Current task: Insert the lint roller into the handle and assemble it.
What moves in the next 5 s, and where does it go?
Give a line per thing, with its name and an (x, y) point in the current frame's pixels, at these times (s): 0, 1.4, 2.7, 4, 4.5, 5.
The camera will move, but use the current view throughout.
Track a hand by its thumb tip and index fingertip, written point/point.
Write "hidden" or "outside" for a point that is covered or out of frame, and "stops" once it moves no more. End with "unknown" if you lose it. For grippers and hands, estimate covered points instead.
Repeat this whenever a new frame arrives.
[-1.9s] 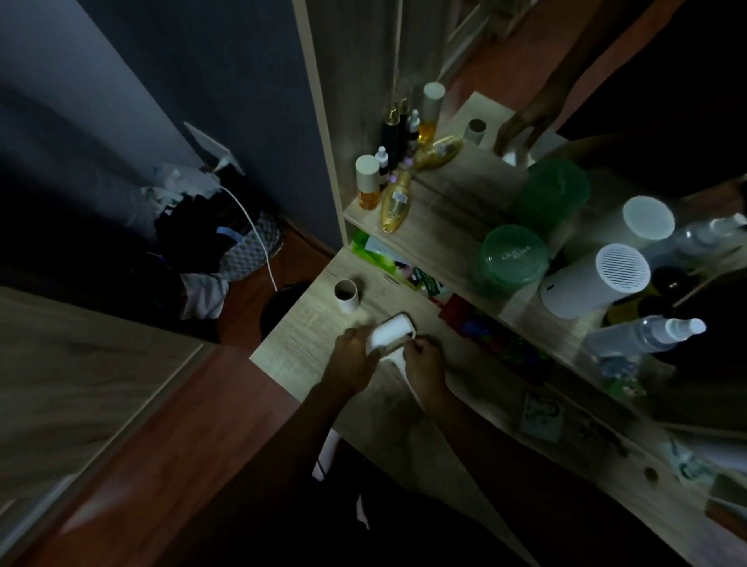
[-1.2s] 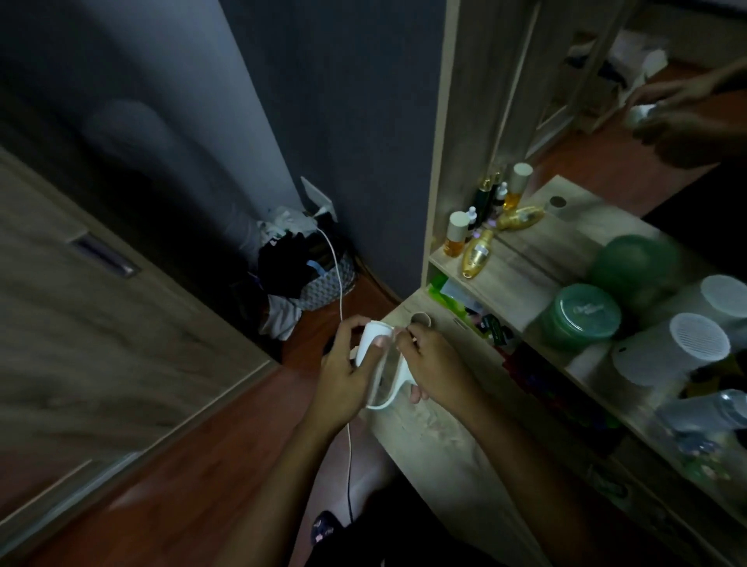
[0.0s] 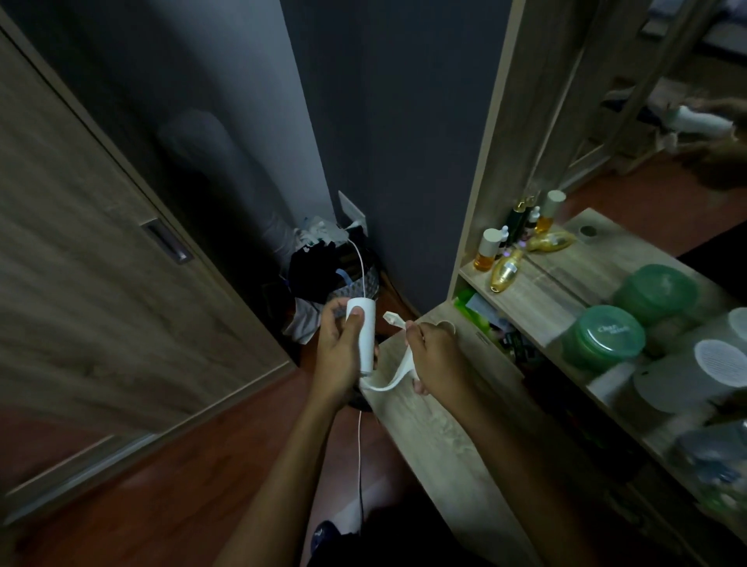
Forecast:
white lint roller handle: (407, 364) (467, 426) stops
white lint roll (old): (363, 334) (434, 389) (412, 363) (405, 341) (409, 341) (419, 355)
small white end cap: (361, 300) (433, 366) (479, 369) stops
small white end cap: (366, 373) (421, 420) (427, 385) (422, 369) (429, 368) (487, 386)
left hand: (359, 310)/(356, 304) (442, 362)/(441, 358) (403, 340)/(401, 347) (398, 325)/(384, 326) (405, 327)/(388, 324) (420, 336)/(402, 338)
right hand: (414, 324)/(411, 343) (451, 354)/(443, 353) (461, 362)/(457, 366) (426, 368)/(427, 355) (433, 367)/(434, 354) (479, 389)/(484, 385)

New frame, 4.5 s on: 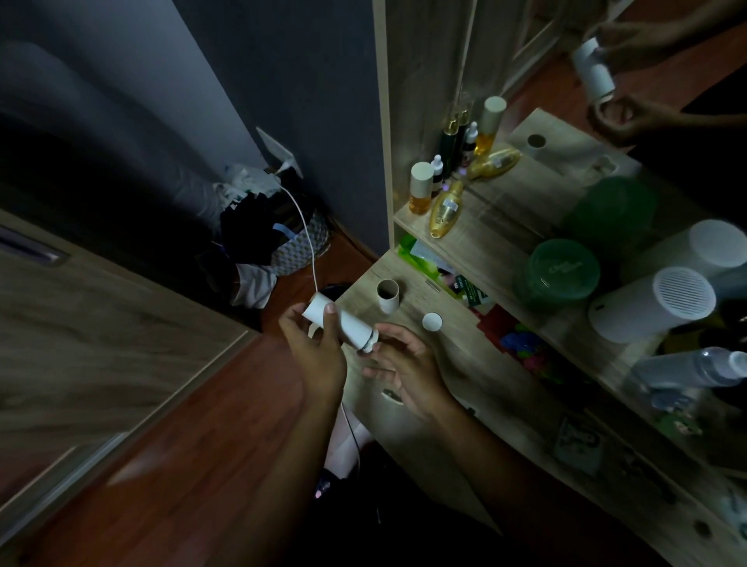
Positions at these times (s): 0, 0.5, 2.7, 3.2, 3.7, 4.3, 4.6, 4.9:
white lint roll (old): (340, 323) (356, 334) hidden hidden (267, 304) hidden hidden hidden
white lint roll (new): (389, 296) (389, 296) (389, 296) (389, 296) (389, 296) (389, 296) (384, 293) (379, 312)
small white end cap: (371, 341) (442, 338) hidden hidden (394, 337) hidden hidden hidden
left hand: (331, 309)/(313, 306) (353, 313)/(335, 315) unknown
right hand: (373, 345)/(374, 328) (432, 345)/(438, 339) unknown

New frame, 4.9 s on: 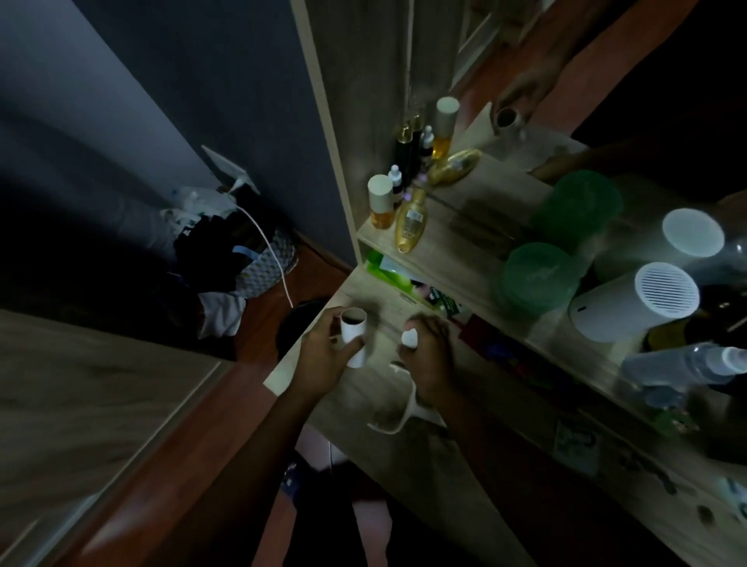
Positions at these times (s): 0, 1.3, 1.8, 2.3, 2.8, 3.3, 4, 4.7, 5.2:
white lint roll (new): (354, 338) (309, 478) (341, 460) (358, 417) (347, 380) (329, 374) (327, 369) stops
small white end cap: (410, 338) (307, 407) (334, 398) (353, 362) (330, 344) (307, 350) (301, 345) (308, 333) (308, 332)
small white end cap: hidden hidden hidden hidden (432, 366) (410, 352) (351, 402) (358, 400) (352, 403)
left hand: (365, 338)/(354, 315) (321, 482)/(283, 426) (353, 455)/(328, 417) (365, 402)/(349, 375) (341, 364)/(327, 353) (318, 356)/(305, 360) (310, 355)/(300, 359) (323, 359)/(304, 342) (322, 358)/(304, 343)
right hand: (399, 346)/(404, 326) (305, 432)/(295, 417) (332, 418)/(329, 388) (361, 357)/(357, 349) (430, 363)/(432, 343) (414, 358)/(419, 351) (359, 400)/(368, 396) (370, 399)/(378, 393) (407, 396)/(424, 398)

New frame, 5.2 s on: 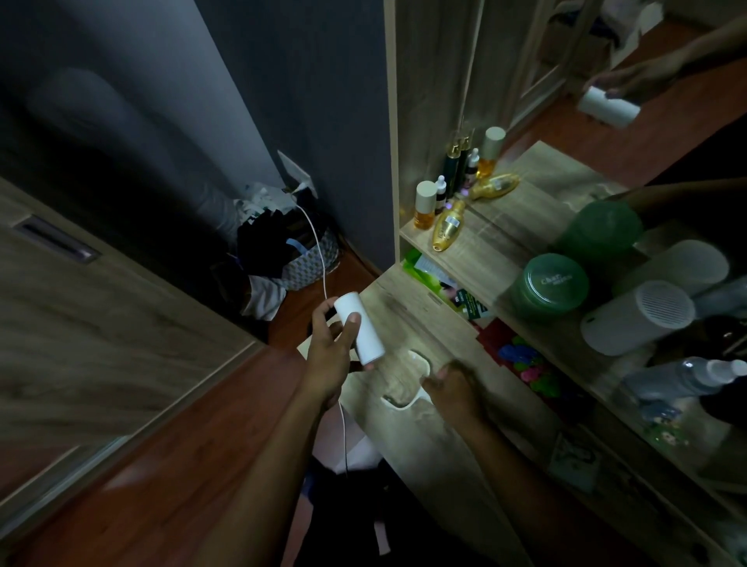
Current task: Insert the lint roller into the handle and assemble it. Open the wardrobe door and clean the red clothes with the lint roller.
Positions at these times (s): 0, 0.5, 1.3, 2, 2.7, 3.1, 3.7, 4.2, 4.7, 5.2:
white lint roller handle: (423, 393) (416, 377) (413, 349) (413, 340) (414, 337) (418, 341) (414, 344) (412, 344) (409, 342) (402, 319)
white lint roll (new): (360, 329) (349, 329) (365, 340) (372, 337) (373, 336) (377, 340) (379, 342) (380, 340) (376, 337) (370, 306)
small white end cap: (347, 298) (336, 300) (355, 306) (369, 300) (369, 298) (374, 302) (379, 304) (384, 299) (380, 298) (385, 266)
small white end cap: (373, 359) (363, 359) (374, 373) (375, 376) (377, 377) (379, 380) (378, 383) (376, 382) (370, 377) (353, 342)
left hand: (356, 315)/(343, 302) (345, 315)/(335, 304) (361, 322)/(352, 308) (370, 318)/(365, 302) (373, 318)/(369, 302) (381, 319)/(373, 307) (383, 322)/(378, 307) (379, 324)/(372, 290) (376, 322)/(369, 300) (341, 307)/(356, 320)
right hand: (420, 378)/(435, 385) (417, 365)/(428, 379) (410, 320)/(429, 345) (411, 307)/(421, 332) (409, 299)/(422, 326) (418, 308)/(427, 335) (409, 307)/(418, 332) (407, 309)/(415, 329) (406, 310)/(417, 333) (409, 291)/(413, 316)

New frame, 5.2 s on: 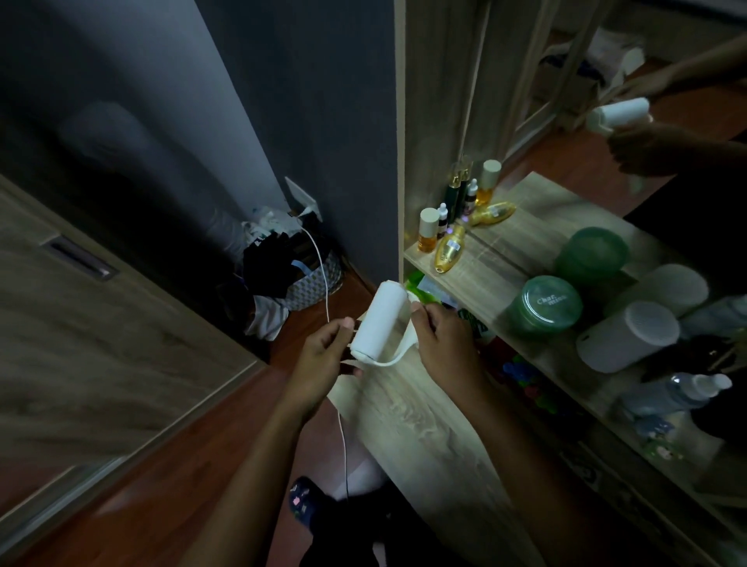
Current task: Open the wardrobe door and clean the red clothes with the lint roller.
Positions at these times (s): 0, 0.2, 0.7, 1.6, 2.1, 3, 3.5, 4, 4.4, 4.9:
white lint roller handle: (410, 334) (362, 322) (171, 255) outside outside outside outside outside outside outside
white lint roll (new): (379, 321) (339, 302) (141, 226) outside outside outside outside outside outside outside
small white end cap: (393, 285) (352, 266) (168, 200) (3, 143) outside outside outside outside hidden hidden
small white end cap: (363, 355) (322, 339) (111, 254) outside outside outside outside outside outside outside
wooden sliding wardrobe door: (99, 341) (99, 341) (99, 341) outside outside outside outside outside outside outside
left hand: (352, 323)/(366, 335) (315, 312)/(325, 314) (95, 247)/(127, 263) (52, 244)/(53, 265) (26, 251)/(26, 272) outside outside outside outside outside
right hand: (416, 308)/(419, 332) (361, 310)/(373, 322) (167, 244)/(179, 247) outside/(12, 182) outside outside outside outside outside outside

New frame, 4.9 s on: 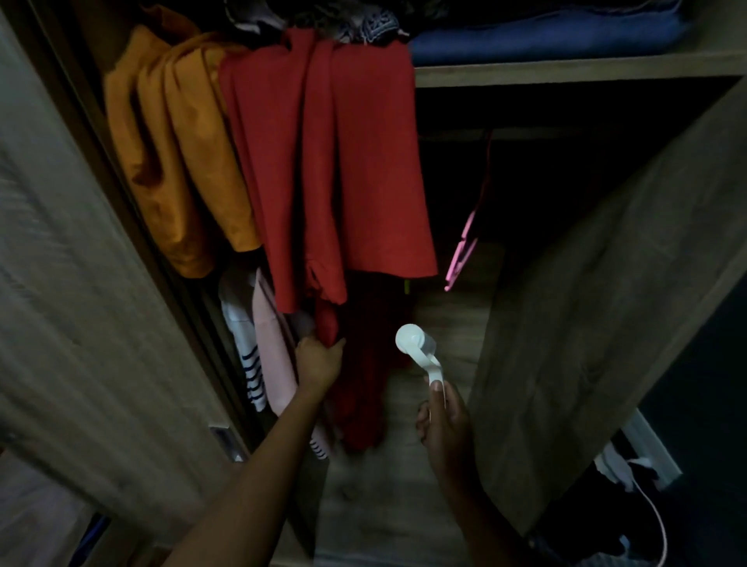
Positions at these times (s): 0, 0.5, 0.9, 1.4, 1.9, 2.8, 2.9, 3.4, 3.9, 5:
white lint roller handle: (434, 371) (378, 320) (345, 442) (342, 400) (365, 358) (377, 363) (384, 351) (339, 401) (355, 375) (359, 427)
white lint roll (new): (418, 343) (355, 300) (323, 427) (313, 384) (352, 341) (360, 343) (372, 329) (308, 403) (332, 356) (335, 413)
small white end cap: (410, 339) (347, 299) (319, 430) (307, 388) hidden hidden hidden hidden hidden hidden
dark red long-sleeved top: (362, 357) (354, 392) (348, 381) (344, 384) (335, 389) (351, 377) (354, 378) (355, 366) (350, 387) (365, 369)
left hand: (344, 340)/(329, 350) (299, 357)/(292, 370) (276, 367)/(273, 376) (265, 367)/(272, 365) (258, 364)/(258, 365) (268, 364)/(270, 368) (270, 362)/(270, 371) (279, 361)/(282, 364) (277, 365)/(280, 367) (288, 361)/(289, 366)
right hand: (435, 384)/(420, 395) (381, 327)/(369, 336) (348, 445)/(335, 444) (344, 404)/(333, 410) (366, 357)/(356, 368) (377, 350)/(372, 363) (384, 342)/(375, 351) (343, 391)/(337, 413) (355, 364)/(352, 380) (363, 418)/(354, 438)

